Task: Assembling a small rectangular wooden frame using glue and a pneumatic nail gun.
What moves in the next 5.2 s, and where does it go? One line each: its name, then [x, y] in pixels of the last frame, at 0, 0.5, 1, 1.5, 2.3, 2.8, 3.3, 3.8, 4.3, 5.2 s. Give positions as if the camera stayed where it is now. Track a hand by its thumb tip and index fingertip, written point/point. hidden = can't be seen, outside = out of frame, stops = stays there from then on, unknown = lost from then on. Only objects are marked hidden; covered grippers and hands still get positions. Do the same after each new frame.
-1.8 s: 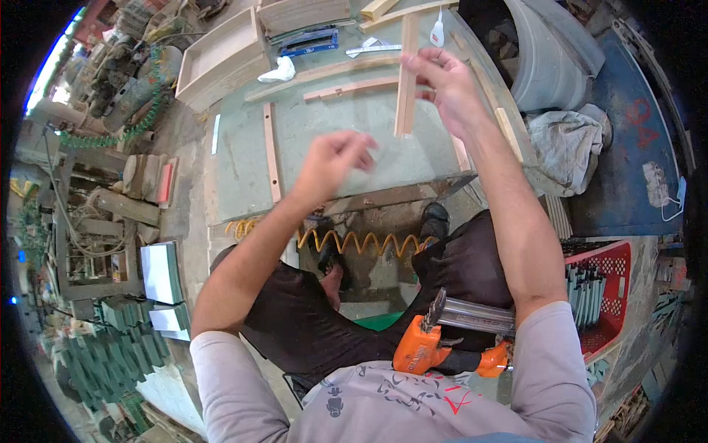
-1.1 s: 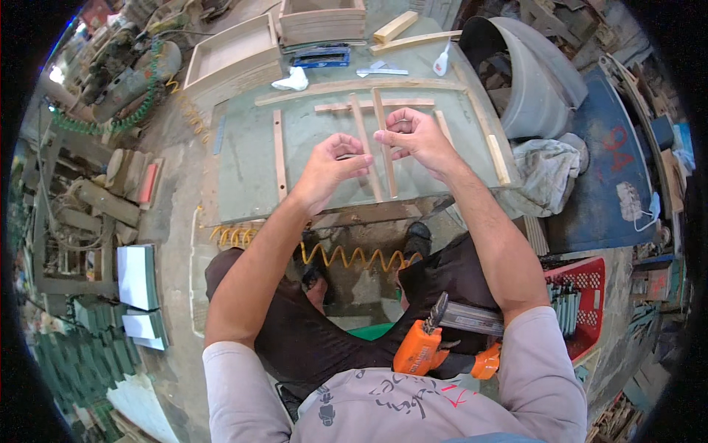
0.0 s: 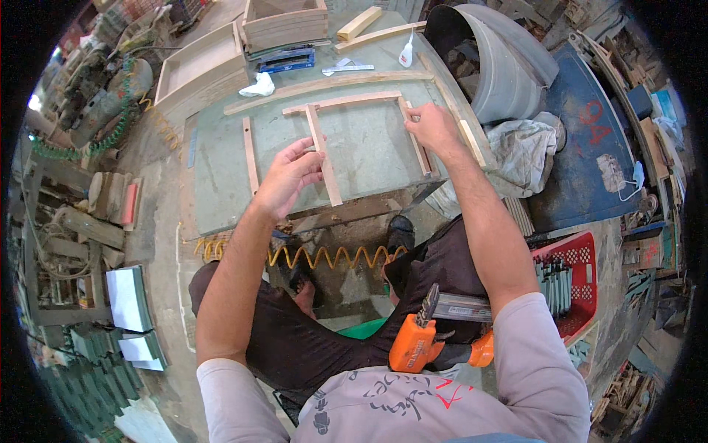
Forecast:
short wooden strip: [323, 156] [324, 156] [323, 155] [323, 154] [306, 155] stops
left hand: [319, 151]/[326, 139] [319, 153]/[325, 141] [316, 151]/[322, 139] [316, 151]/[322, 138] [311, 137]/[312, 133] [311, 135]/[305, 126] [310, 126]/[302, 117] [306, 126]/[308, 117] stops
right hand: [409, 125]/[410, 120] [407, 124]/[409, 120] [407, 124]/[410, 122] [407, 123]/[409, 122] [311, 152]/[309, 137] [311, 157]/[313, 151] [309, 161]/[314, 156] [310, 160]/[317, 157] [309, 159]/[317, 156] [328, 126]/[321, 107]

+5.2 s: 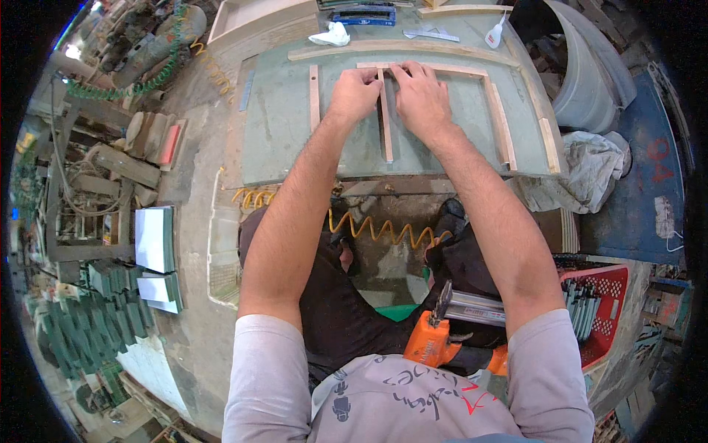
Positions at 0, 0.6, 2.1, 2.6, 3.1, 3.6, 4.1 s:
long wooden strip with two holes: [314, 107] [314, 107] [314, 107] [314, 107] [314, 107] [318, 112] [438, 156]
left hand: [381, 84]/[382, 76] [380, 89]/[379, 80] [377, 84]/[380, 75] [382, 85]/[378, 74] [373, 79]/[365, 70] [327, 116]/[319, 100] [395, 181]/[394, 173]
right hand: [401, 90]/[396, 68] [418, 87]/[418, 66] [382, 124]/[387, 118] [386, 124]/[390, 118] [380, 113]/[394, 108] [401, 82]/[398, 86] [510, 139]/[497, 134]

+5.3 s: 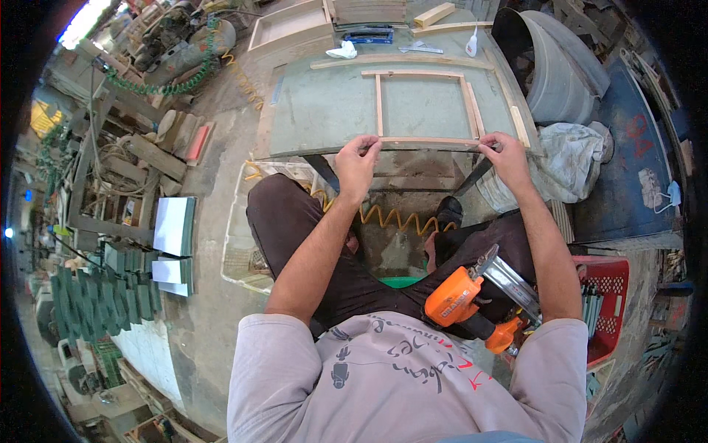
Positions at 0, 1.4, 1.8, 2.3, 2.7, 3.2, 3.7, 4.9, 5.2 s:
long wooden strip with two holes: [426, 141] [417, 137] [422, 140] [419, 140] [420, 139] [420, 138] [415, 138] [459, 128] [459, 128]
left hand: [378, 143]/[375, 140] [379, 144]/[374, 138] [382, 146]/[378, 139] [383, 144]/[380, 138] [384, 145]/[380, 139] [382, 144]/[378, 139] [381, 147]/[376, 144] [467, 150]/[463, 144] [467, 147]/[464, 142]
right hand: [482, 147]/[484, 141] [469, 129]/[473, 125] [390, 128]/[403, 134] [384, 129]/[397, 137] [384, 132]/[392, 136] [383, 135]/[392, 137] [408, 90]/[417, 105] [478, 81]/[481, 94] [476, 78]/[479, 92]

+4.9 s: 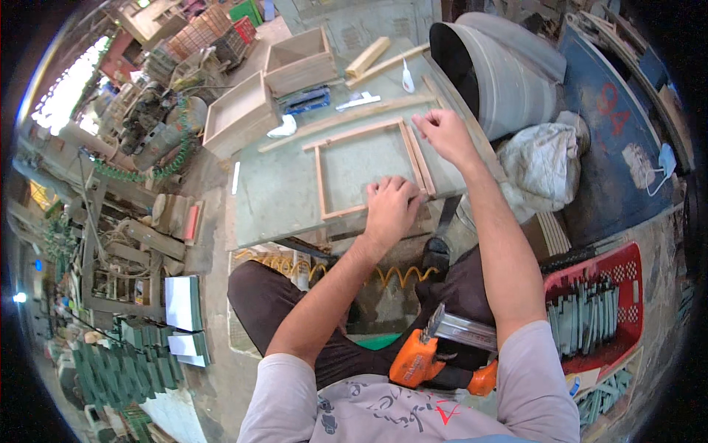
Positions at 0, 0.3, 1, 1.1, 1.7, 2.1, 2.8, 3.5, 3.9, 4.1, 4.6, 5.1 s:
left hand: [418, 197]/[413, 192] [417, 195]/[413, 189] [418, 197]/[415, 192] [418, 195]/[415, 191] [416, 193]/[413, 187] [417, 194]/[413, 180] [416, 196]/[420, 187] [403, 183]/[394, 183] [387, 178]/[388, 174] [385, 183]/[383, 181] [383, 175]/[369, 190] [380, 181]/[384, 178]

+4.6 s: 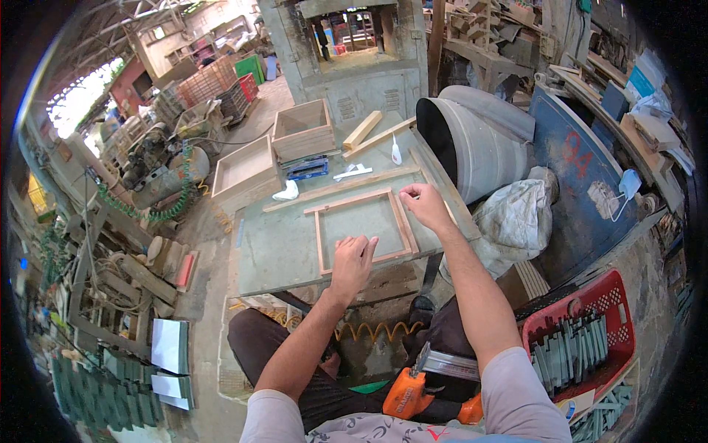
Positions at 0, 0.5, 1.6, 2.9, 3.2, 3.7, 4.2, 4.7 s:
left hand: [376, 240]/[364, 253] [374, 244]/[377, 242] [348, 243]/[349, 239] [305, 243]/[305, 236] [385, 258]/[386, 247] [403, 258]/[405, 244] [328, 264]/[317, 243] [325, 279]/[315, 255]
right hand: [400, 195]/[401, 194] [401, 194]/[402, 195] [403, 199]/[405, 197] [407, 179]/[408, 188] [410, 191]/[409, 178] [459, 402]/[470, 383] [435, 285]/[434, 276] [411, 261]/[412, 241]

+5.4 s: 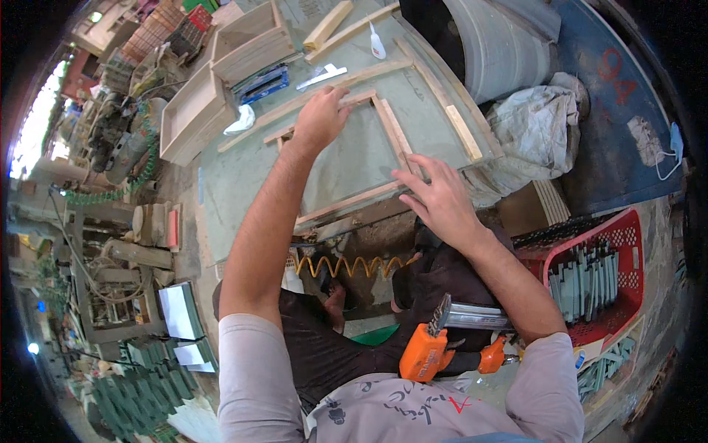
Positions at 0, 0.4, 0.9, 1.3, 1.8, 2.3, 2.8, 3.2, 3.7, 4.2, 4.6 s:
long wooden strip with two holes: [351, 202] [354, 199] [355, 201] [355, 200] [355, 201] [355, 201] [356, 201] [353, 200] [355, 199] [359, 196] [365, 191]
left hand: [348, 108]/[345, 94] [350, 106]/[352, 97] [351, 104]/[353, 98] [351, 104]/[353, 98] [352, 103]/[353, 96] [367, 101]/[370, 86] [368, 102]/[374, 95] [363, 104]/[369, 96] [291, 198]/[284, 184] [312, 220]/[293, 204] [315, 216]/[298, 204]
right hand: [408, 196]/[402, 169] [419, 193]/[405, 172] [424, 191]/[406, 175] [417, 194]/[406, 175] [418, 191]/[407, 175] [418, 191]/[408, 174] [417, 192]/[408, 175] [416, 193]/[404, 174] [419, 180]/[408, 152] [326, 199]/[330, 193] [316, 198]/[329, 194]

